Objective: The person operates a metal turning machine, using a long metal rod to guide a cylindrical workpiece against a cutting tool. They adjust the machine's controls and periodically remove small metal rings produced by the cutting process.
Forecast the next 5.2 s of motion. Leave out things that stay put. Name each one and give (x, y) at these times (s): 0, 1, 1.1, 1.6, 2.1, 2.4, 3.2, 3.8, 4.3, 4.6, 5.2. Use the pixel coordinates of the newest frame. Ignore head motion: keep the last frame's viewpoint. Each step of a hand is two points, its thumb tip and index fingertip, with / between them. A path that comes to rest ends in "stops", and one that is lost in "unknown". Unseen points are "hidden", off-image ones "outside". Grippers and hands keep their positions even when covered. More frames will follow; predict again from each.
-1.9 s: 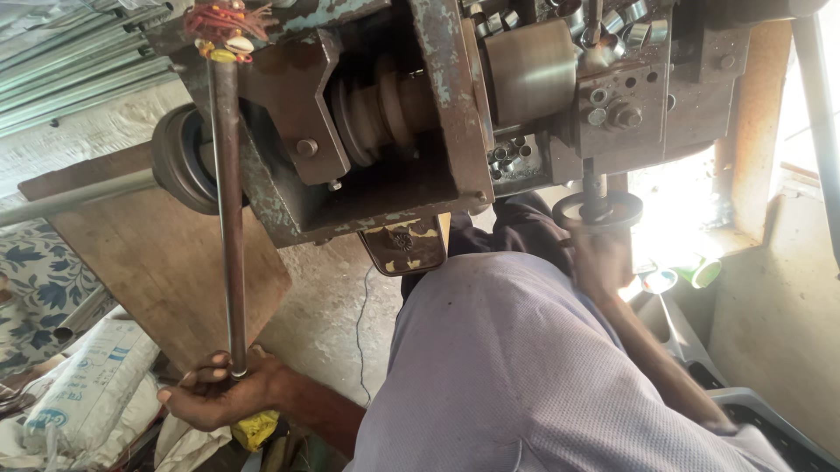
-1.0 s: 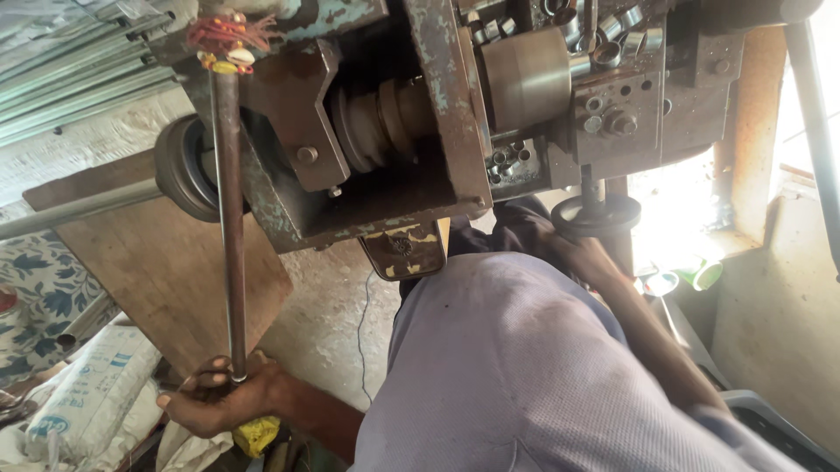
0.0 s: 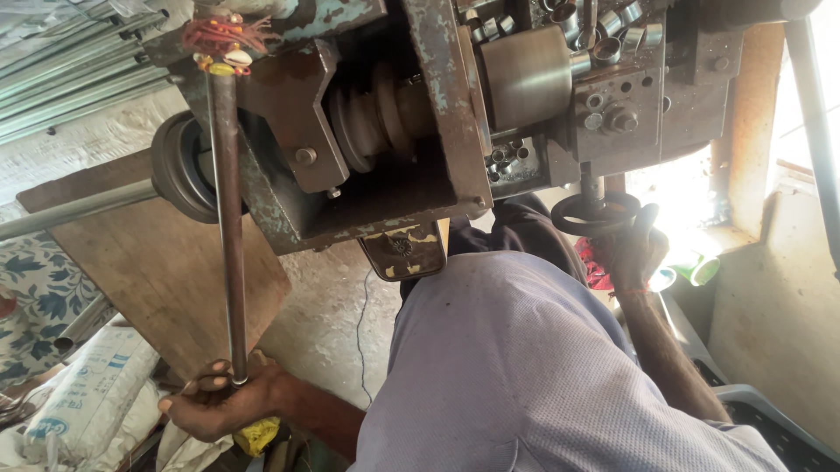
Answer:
long steel lever: (231, 228) (221, 235) (220, 237) (223, 240) (226, 234) (224, 235) (261, 204) (254, 209) (225, 226) (220, 230) (205, 233)
black handwheel: (595, 212) (587, 211) (582, 211) (589, 212) (590, 212) (589, 214) (606, 189) (599, 194) (591, 215) (587, 215) (578, 213)
left hand: (162, 412)/(207, 387) (153, 418)/(196, 397) (160, 420)/(201, 391) (155, 421)/(203, 402) (163, 419)/(206, 388) (153, 416)/(203, 397) (197, 382)/(206, 375) (185, 395)/(196, 381) (185, 385)/(146, 407) (159, 415)/(194, 391) (190, 377)/(139, 412)
right hand: (657, 206)/(607, 213) (550, 243)/(545, 238) (553, 228)/(553, 223) (569, 237)/(579, 215) (621, 219)/(595, 232) (651, 212)/(602, 232) (583, 186)/(584, 176) (599, 182)/(602, 171) (619, 223)/(593, 237) (651, 208)/(601, 224) (579, 226)/(580, 226)

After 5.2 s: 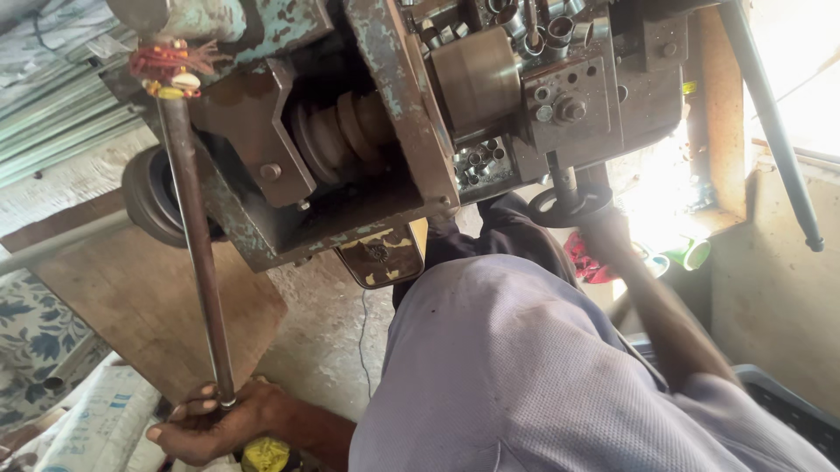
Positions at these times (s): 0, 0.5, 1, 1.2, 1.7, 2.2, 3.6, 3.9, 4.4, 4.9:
left hand: (194, 395)/(145, 432) (151, 442)/(199, 419) (146, 442)/(198, 420) (147, 443)/(197, 421) (149, 446)/(198, 423) (150, 438)/(196, 420) (145, 440)/(189, 421) (148, 452)/(193, 419) (146, 441)/(191, 424) (143, 443)/(195, 423)
right hand: (572, 217)/(573, 217) (557, 214)/(557, 215) (540, 217)/(540, 208) (583, 211)/(563, 232) (615, 201)/(585, 217) (564, 212)/(560, 215) (605, 211)/(575, 229) (622, 203)/(585, 230) (583, 235)/(580, 232) (546, 215)/(550, 210)

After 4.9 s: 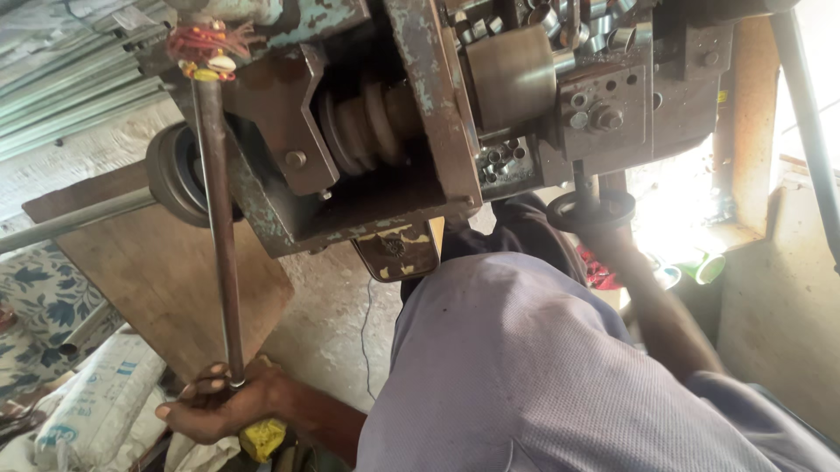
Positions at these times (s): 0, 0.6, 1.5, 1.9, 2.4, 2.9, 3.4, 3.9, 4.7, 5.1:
left hand: (156, 412)/(206, 396) (161, 410)/(207, 393) (161, 404)/(203, 389) (205, 397)/(206, 383) (160, 410)/(205, 394) stops
right hand: (564, 215)/(568, 211) (584, 231)/(579, 236) (582, 226)/(585, 213) (569, 216)/(566, 208) (578, 219)/(576, 205) (624, 215)/(591, 231) (620, 207)/(599, 226) (590, 236)/(587, 223) (581, 215)/(581, 208) (632, 207)/(600, 221)

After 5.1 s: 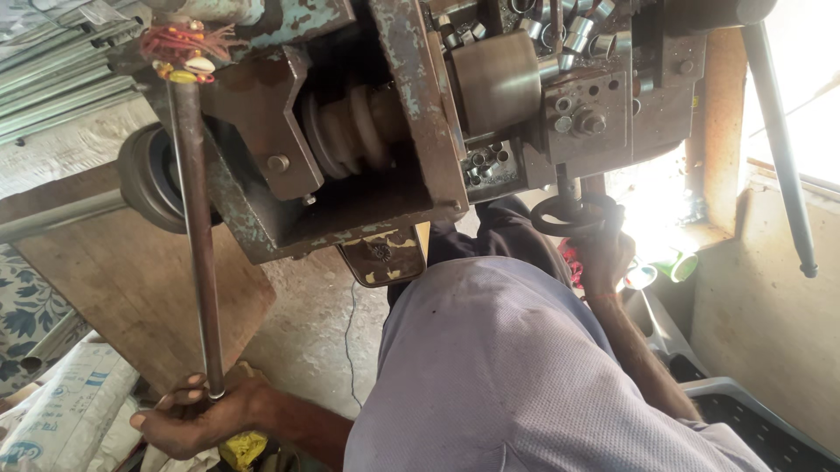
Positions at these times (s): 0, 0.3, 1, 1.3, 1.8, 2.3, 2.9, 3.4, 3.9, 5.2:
long steel lever: (201, 239) (202, 238) (179, 246) (175, 251) (178, 241) (184, 220) (208, 215) (202, 233) (226, 214) (154, 218)
black handwheel: (574, 214) (576, 213) (576, 209) (579, 208) (597, 214) (576, 224) (568, 226) (564, 243) (541, 227) (541, 227)
left hand: (135, 431)/(183, 405) (136, 427)/(187, 406) (122, 426)/(174, 410) (123, 427)/(176, 409) (130, 424)/(178, 405) (153, 410)/(182, 389) (258, 357)/(238, 339) (276, 344)/(234, 320) (293, 328)/(270, 288) (239, 342)/(210, 314)
right hand: (612, 211)/(582, 224) (629, 205)/(587, 222) (542, 210)/(557, 186) (530, 212)/(541, 200) (531, 203)/(552, 171) (585, 226)/(587, 212) (561, 199)/(561, 190) (536, 199)/(527, 176) (625, 191)/(643, 200) outside

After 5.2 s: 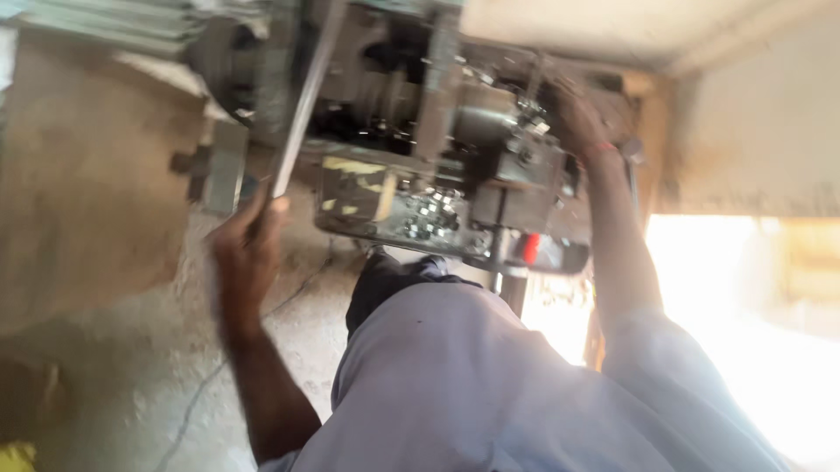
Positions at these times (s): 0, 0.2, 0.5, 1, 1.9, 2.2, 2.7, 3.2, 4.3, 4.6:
right hand: (552, 111)/(548, 76) (556, 97)/(556, 68) (548, 170)/(557, 112) (535, 144)/(547, 115) (542, 128)/(539, 117) (530, 126)/(523, 112) (544, 119)/(535, 111) (557, 120)/(552, 109) (539, 127)/(535, 117) (574, 155)/(570, 145)

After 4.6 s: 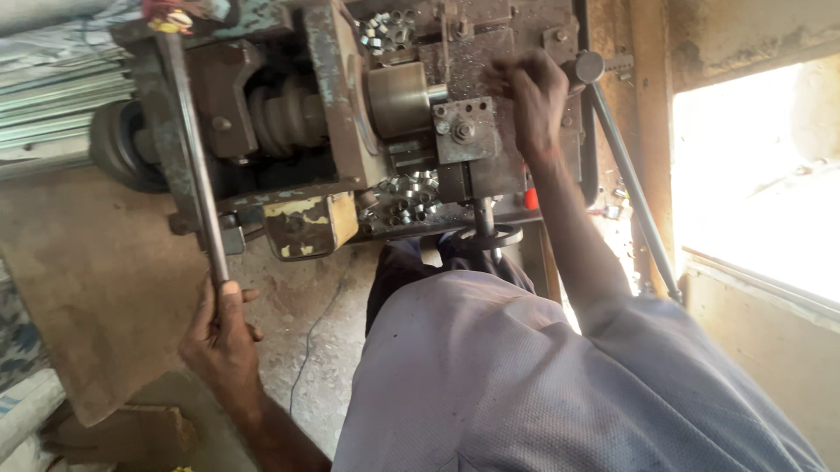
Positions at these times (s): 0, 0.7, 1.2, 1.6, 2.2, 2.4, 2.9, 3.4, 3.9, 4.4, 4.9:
long steel lever: (196, 168) (198, 171) (202, 171) (200, 173) (199, 170) (202, 170) (205, 168) (202, 170) (201, 167) (203, 169) (210, 185)
shiny steel ring: hidden (535, 146) (542, 157) (549, 215) (528, 246) (519, 238) (508, 227) (448, 235) hidden hidden hidden
right hand: (513, 71)/(503, 63) (529, 157)/(527, 149) (544, 167)/(555, 157) (572, 220)/(546, 207) (558, 243)/(532, 248) (547, 234)/(524, 244) (530, 217)/(513, 232) (460, 235)/(459, 230) (419, 245)/(420, 234) (548, 133)/(547, 113) (545, 120)/(546, 109)

